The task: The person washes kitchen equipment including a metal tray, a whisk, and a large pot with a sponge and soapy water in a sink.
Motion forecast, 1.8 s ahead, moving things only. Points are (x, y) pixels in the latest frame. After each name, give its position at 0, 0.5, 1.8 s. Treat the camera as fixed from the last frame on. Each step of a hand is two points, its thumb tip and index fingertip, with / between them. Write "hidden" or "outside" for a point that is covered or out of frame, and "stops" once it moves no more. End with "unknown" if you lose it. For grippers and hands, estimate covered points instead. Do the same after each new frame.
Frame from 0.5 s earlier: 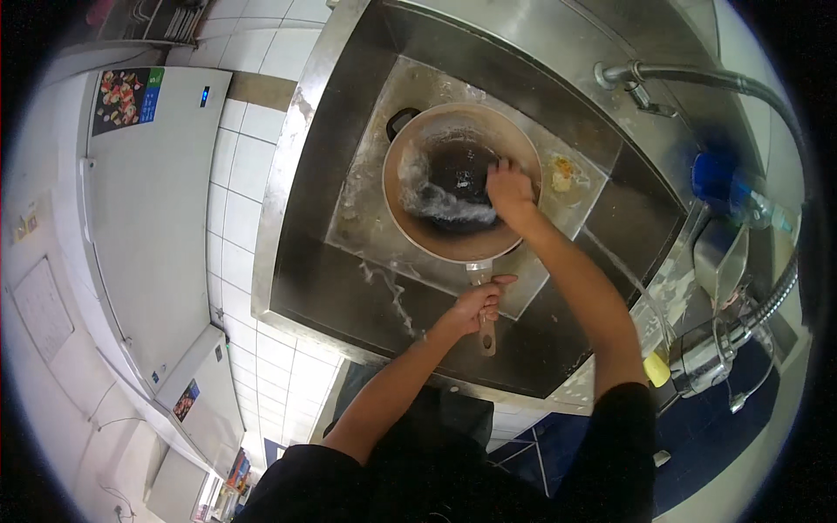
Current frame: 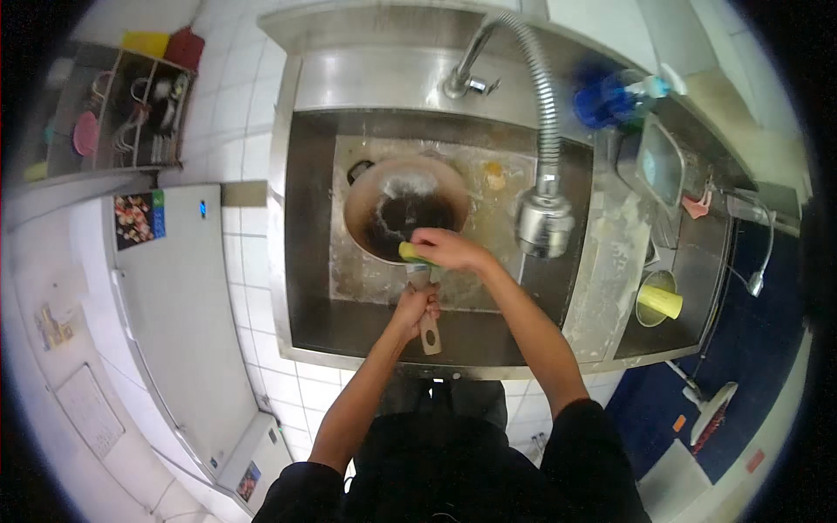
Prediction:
tan frying pan with long handle: (407, 212) (403, 196) (653, 262)
yellow-green sponge: (412, 252) (616, 320) (638, 330)
left hand: (437, 284)/(433, 287) (367, 287)/(356, 264) (582, 376)/(573, 376)
right hand: (416, 253)/(418, 252) (607, 311)/(609, 311) (573, 420)/(562, 405)

